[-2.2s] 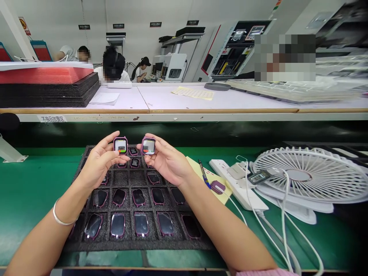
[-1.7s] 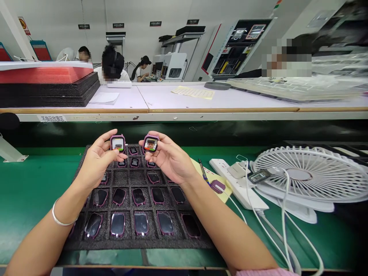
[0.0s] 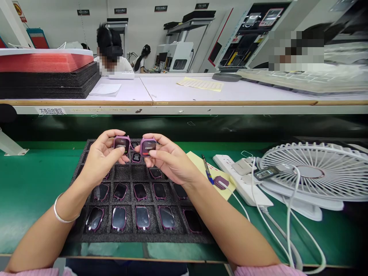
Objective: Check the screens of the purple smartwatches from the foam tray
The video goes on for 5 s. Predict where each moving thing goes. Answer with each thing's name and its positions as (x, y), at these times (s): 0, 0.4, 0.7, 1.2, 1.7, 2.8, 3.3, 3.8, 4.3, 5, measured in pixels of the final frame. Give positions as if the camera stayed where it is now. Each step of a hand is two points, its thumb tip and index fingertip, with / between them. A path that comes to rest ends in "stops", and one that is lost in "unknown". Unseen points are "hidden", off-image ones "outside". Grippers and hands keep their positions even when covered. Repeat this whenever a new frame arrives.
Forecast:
purple smartwatch: (121, 145) (123, 145) (124, 145) (104, 136) (81, 126) (122, 170) hidden hidden hidden (101, 170)
purple smartwatch: (148, 146) (150, 147) (150, 147) (170, 143) (202, 138) (140, 167) (140, 171) (140, 175) (140, 175) hidden
purple smartwatch: (155, 172) (155, 172) (155, 172) (155, 172) (155, 172) (155, 172) (155, 172) (151, 160) (115, 158) (119, 169)
purple smartwatch: hidden hidden hidden (173, 172) (173, 172) (173, 172) (173, 172) (169, 167) (128, 164) (132, 173)

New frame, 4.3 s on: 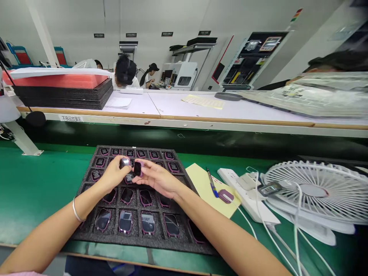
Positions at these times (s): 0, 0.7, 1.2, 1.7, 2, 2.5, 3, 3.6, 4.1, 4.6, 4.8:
purple smartwatch: (125, 163) (128, 173) (128, 174) (129, 175) (129, 175) (129, 175) (129, 176) (128, 176) (128, 171) (132, 173) (133, 174)
purple smartwatch: (137, 169) (141, 177) (143, 177) (143, 177) (144, 177) (145, 175) stops
left hand: (132, 167)/(129, 160) (133, 178)/(132, 165) (132, 179)/(133, 165) (133, 179)/(135, 166) (133, 179)/(135, 166) (134, 180)/(136, 166) (134, 180)/(136, 167) (135, 179)/(135, 167) (136, 172)/(132, 163) (135, 169)/(133, 167) (135, 171)/(133, 167)
right hand: (138, 168)/(134, 161) (145, 178)/(135, 170) (147, 180)/(138, 170) (149, 181)/(138, 170) (149, 180)/(139, 169) (150, 179)/(140, 169) (149, 180)/(139, 169) (149, 179)/(139, 169) (149, 172)/(140, 164) (146, 176)/(142, 165) (145, 179)/(143, 167)

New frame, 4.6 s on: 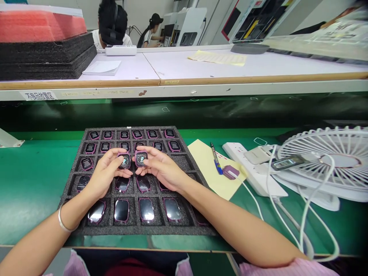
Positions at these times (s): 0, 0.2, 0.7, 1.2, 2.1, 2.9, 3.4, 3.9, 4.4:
purple smartwatch: (124, 160) (125, 161) (126, 161) (126, 162) (118, 161) stops
left hand: (127, 156)/(125, 152) (127, 158)/(126, 152) (129, 164)/(127, 152) (131, 164)/(127, 155) (128, 165)/(124, 153) (124, 166)/(122, 153) stops
right hand: (141, 162)/(137, 149) (141, 165)/(137, 152) (139, 163)/(137, 152) (139, 167)/(136, 153) (139, 168)/(136, 154) (139, 169)/(135, 156) (138, 171)/(134, 157) stops

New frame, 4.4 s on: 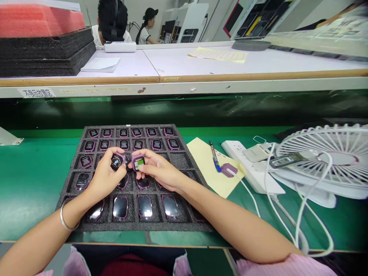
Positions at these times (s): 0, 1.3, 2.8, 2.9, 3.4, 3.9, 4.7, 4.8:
purple smartwatch: (117, 161) (124, 157) (118, 159) stops
right hand: (136, 168)/(132, 156) (140, 165)/(137, 148) (138, 169)/(135, 152) stops

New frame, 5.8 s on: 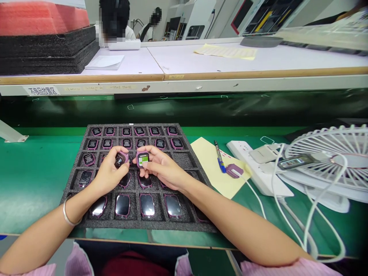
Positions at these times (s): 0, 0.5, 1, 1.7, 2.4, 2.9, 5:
purple smartwatch: (121, 159) (127, 155) (128, 159) (128, 159) (130, 161) (129, 161) (125, 136)
left hand: (129, 163)/(127, 152) (126, 153)/(127, 145) (131, 162)/(129, 150) (131, 164)/(129, 151) (131, 162)/(131, 153) (129, 160)/(131, 153) (140, 151)/(131, 116)

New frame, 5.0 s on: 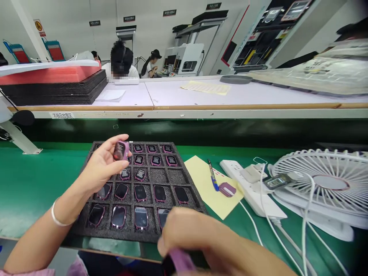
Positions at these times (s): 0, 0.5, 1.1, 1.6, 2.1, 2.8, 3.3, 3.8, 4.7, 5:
purple smartwatch: (121, 151) (120, 157) (124, 157) (125, 158) (125, 158) (125, 159) (125, 159) (125, 159) stops
left hand: (131, 163)/(126, 137) (130, 164)/(124, 149) (127, 164)/(124, 147) (128, 164)/(126, 148) (129, 164)/(126, 149) (130, 166)/(127, 150) stops

